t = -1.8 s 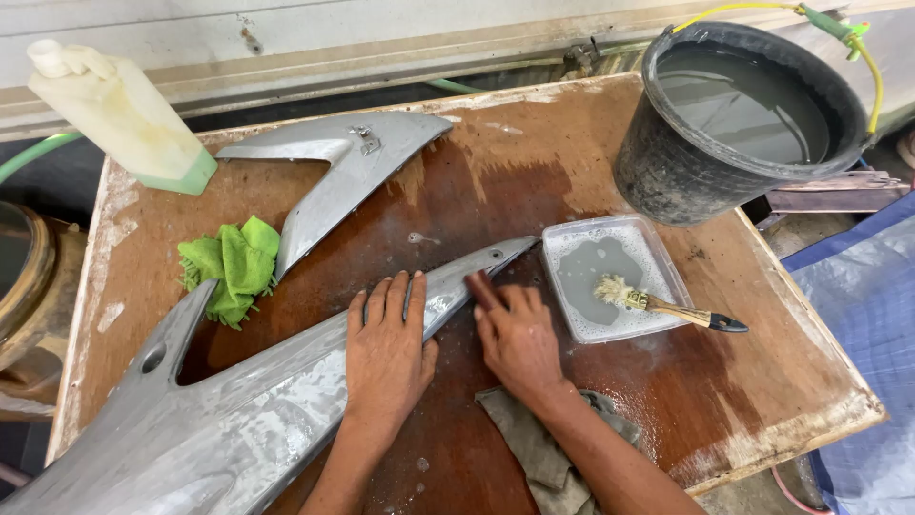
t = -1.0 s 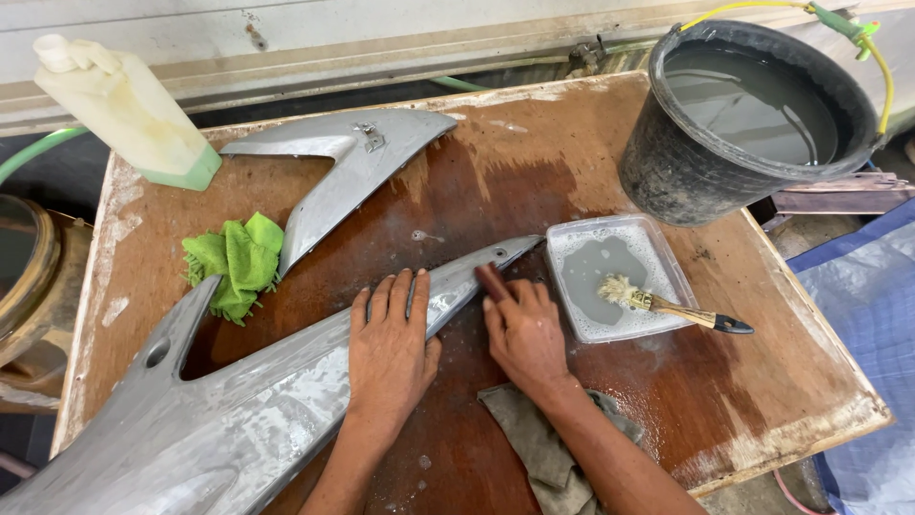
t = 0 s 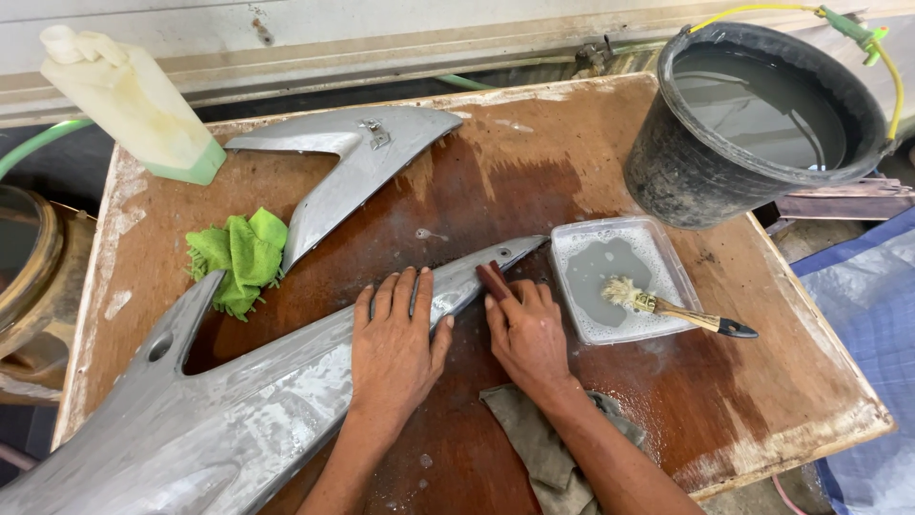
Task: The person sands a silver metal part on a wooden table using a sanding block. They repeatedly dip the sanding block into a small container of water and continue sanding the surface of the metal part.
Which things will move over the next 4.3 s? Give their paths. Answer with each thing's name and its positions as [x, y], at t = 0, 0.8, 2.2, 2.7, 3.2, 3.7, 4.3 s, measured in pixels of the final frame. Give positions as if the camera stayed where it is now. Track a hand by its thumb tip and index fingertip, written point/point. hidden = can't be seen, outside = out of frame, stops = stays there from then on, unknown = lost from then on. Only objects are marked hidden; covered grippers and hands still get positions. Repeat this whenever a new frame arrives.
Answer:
reddish-brown sanding block: [493, 282] [489, 285] [490, 283] [464, 300] [469, 294] [478, 287] [484, 285]
large silver fairing panel: [242, 409] [240, 410] [230, 433] stops
left hand: [449, 318]/[425, 270] [451, 326]/[422, 270] [439, 346]/[410, 296] stops
right hand: [494, 303]/[488, 281] [485, 307]/[490, 307] [486, 302]/[490, 286] [462, 320]/[454, 285] [468, 316]/[470, 302] [474, 308]/[480, 292] [482, 305]/[482, 271]

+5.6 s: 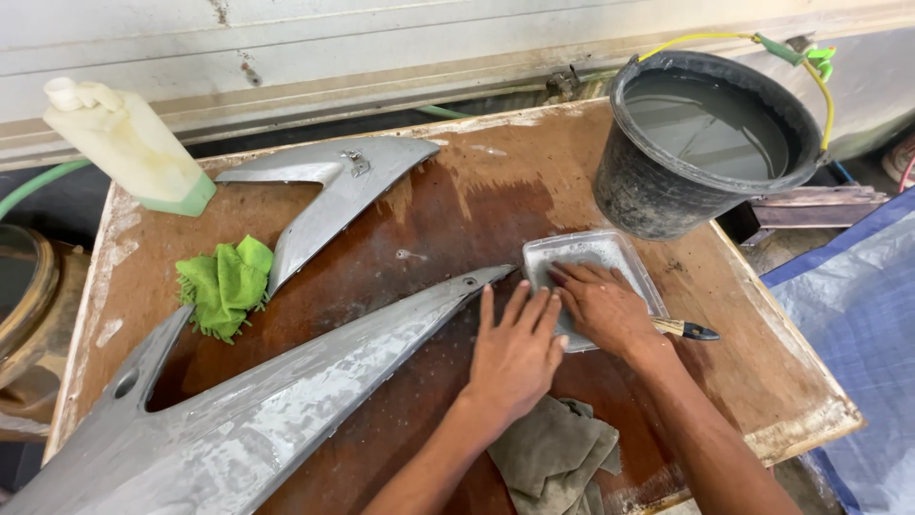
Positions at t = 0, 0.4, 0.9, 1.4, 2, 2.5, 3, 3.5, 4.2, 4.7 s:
reddish-brown sanding block: [558, 275] [529, 268] [499, 271] [551, 269] [458, 279] [559, 286] [562, 275] [428, 291] [444, 307] [442, 305]
large silver fairing panel: [223, 432] [224, 438] [212, 442] [217, 441] [218, 439] [220, 436] [220, 436] [209, 444] [210, 448] [208, 451]
left hand: [565, 335]/[556, 299] [508, 323]/[494, 292] [482, 327]/[459, 286] [553, 319]/[537, 288] [458, 332]/[434, 296] [573, 327]/[551, 305] [571, 328]/[552, 306] [436, 342]/[405, 301] [415, 362]/[387, 316] [414, 360]/[390, 314]
right hand: [559, 291]/[557, 282] [535, 283]/[536, 295] [510, 285]/[522, 312] [549, 279]/[571, 295] [461, 291]/[495, 304] [556, 304]/[567, 310] [564, 293]/[572, 305] [431, 310]/[456, 318] [438, 333]/[435, 294] [436, 337]/[438, 292]

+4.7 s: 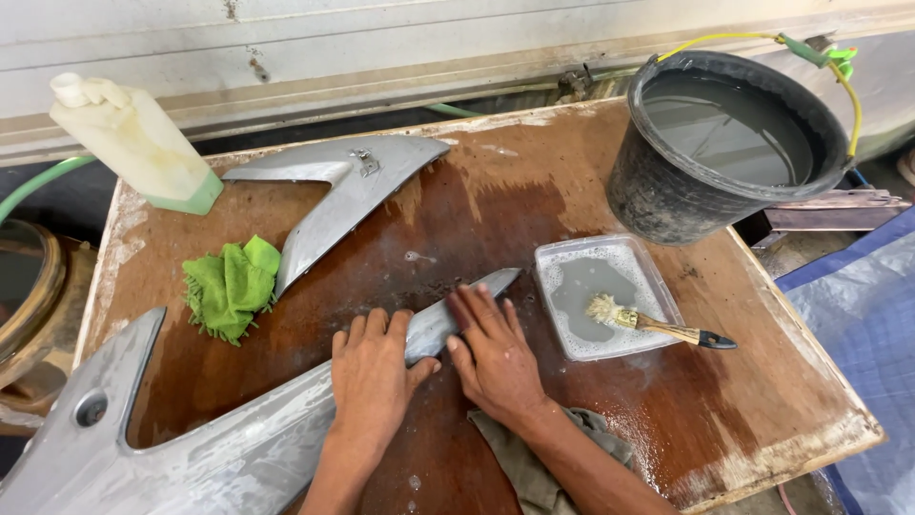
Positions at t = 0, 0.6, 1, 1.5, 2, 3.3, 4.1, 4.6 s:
reddish-brown sanding block: [459, 309] [457, 308] [466, 299] [468, 302] [462, 307] [466, 306] [471, 301] [477, 300]
right hand: [452, 342]/[456, 295] [455, 334]/[454, 298] [462, 326]/[460, 291] [464, 328]/[462, 289] [457, 336]/[456, 294] [460, 338]/[460, 295] [467, 333]/[469, 291] [469, 331]/[475, 290]

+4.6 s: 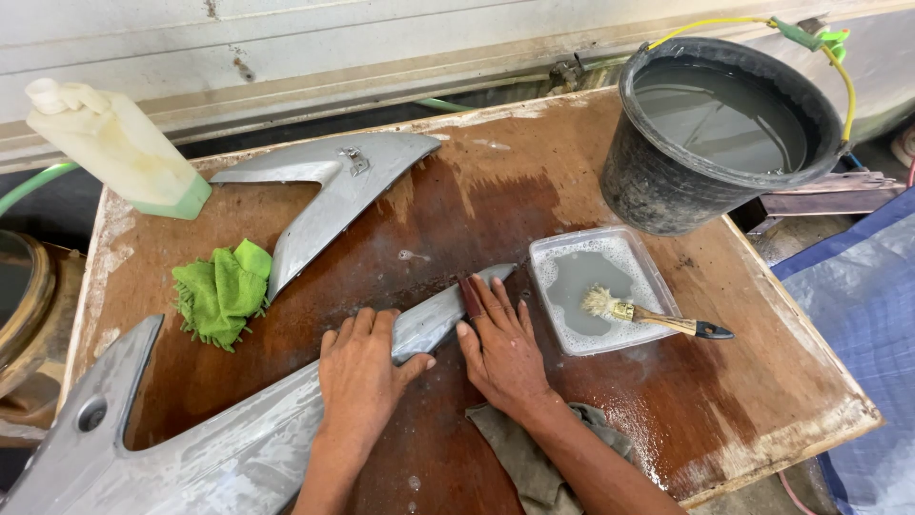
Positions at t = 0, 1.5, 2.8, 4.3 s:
reddish-brown sanding block: [470, 298] [461, 305] [449, 309] [437, 314]
right hand: [462, 329]/[468, 287] [455, 337]/[458, 294] [444, 340]/[446, 294] [433, 347]/[434, 297]

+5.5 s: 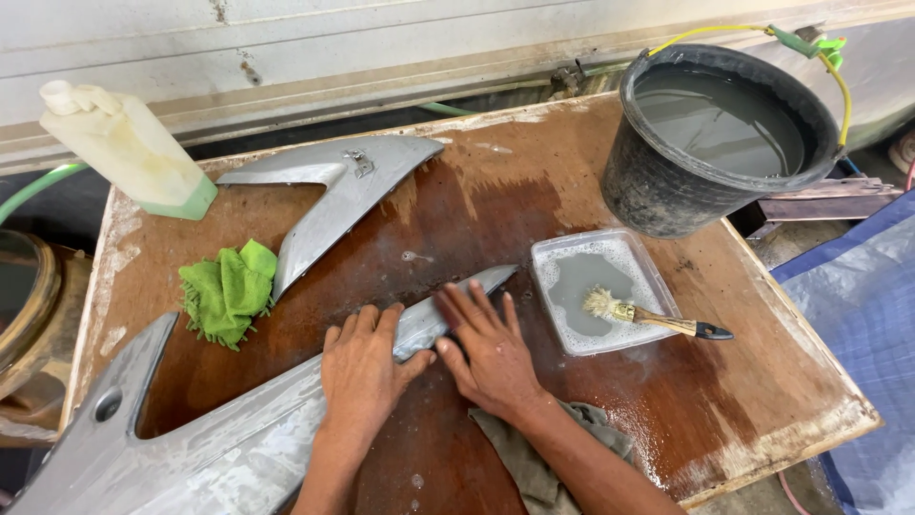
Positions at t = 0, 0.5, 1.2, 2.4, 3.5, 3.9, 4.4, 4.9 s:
reddish-brown sanding block: [448, 309] [488, 291] [488, 288] [479, 295] [496, 288] stops
large silver fairing panel: [222, 449] [221, 445] [219, 437] [208, 451] [210, 451] [208, 463] [216, 466] [221, 467]
left hand: [426, 355]/[392, 308] [424, 356]/[395, 305] [423, 354]/[391, 305] [430, 345]/[408, 303] [431, 346]/[406, 304] [433, 349]/[407, 305] [434, 352]/[412, 309] [435, 353]/[416, 313]
right hand: [440, 342]/[443, 294] [480, 317]/[486, 297] [485, 321]/[487, 288] [478, 325]/[479, 290] [491, 317]/[498, 292] [498, 310]/[498, 294] [499, 311]/[491, 281] [502, 312]/[494, 284]

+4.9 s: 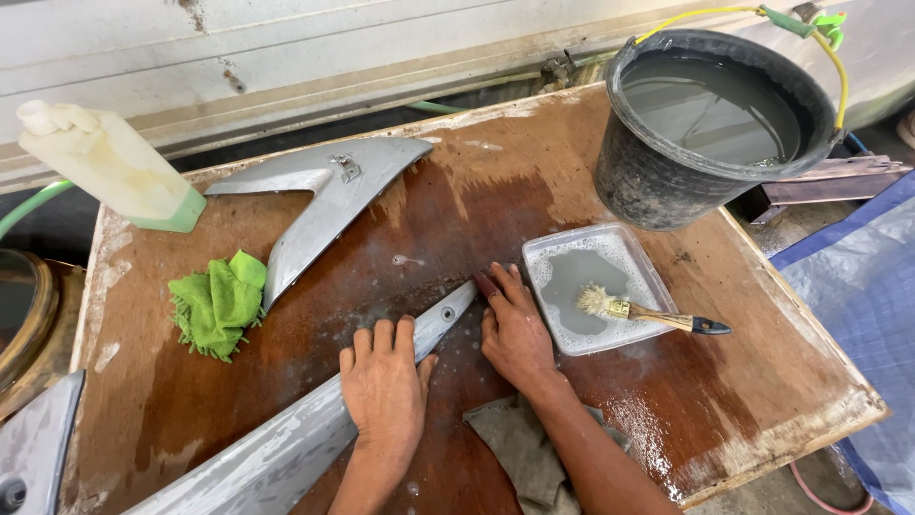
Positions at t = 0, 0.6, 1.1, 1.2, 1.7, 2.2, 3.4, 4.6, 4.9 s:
reddish-brown sanding block: [486, 288] [485, 288] [474, 295] [483, 288] [474, 292] [479, 289] [461, 297] stops
right hand: [495, 316]/[486, 288] [494, 318]/[484, 282] [484, 322]/[471, 289] [489, 318]/[486, 301] [485, 322]/[473, 294] [488, 321]/[479, 287] [481, 327]/[455, 292] [477, 333]/[459, 296] [478, 337]/[455, 296]

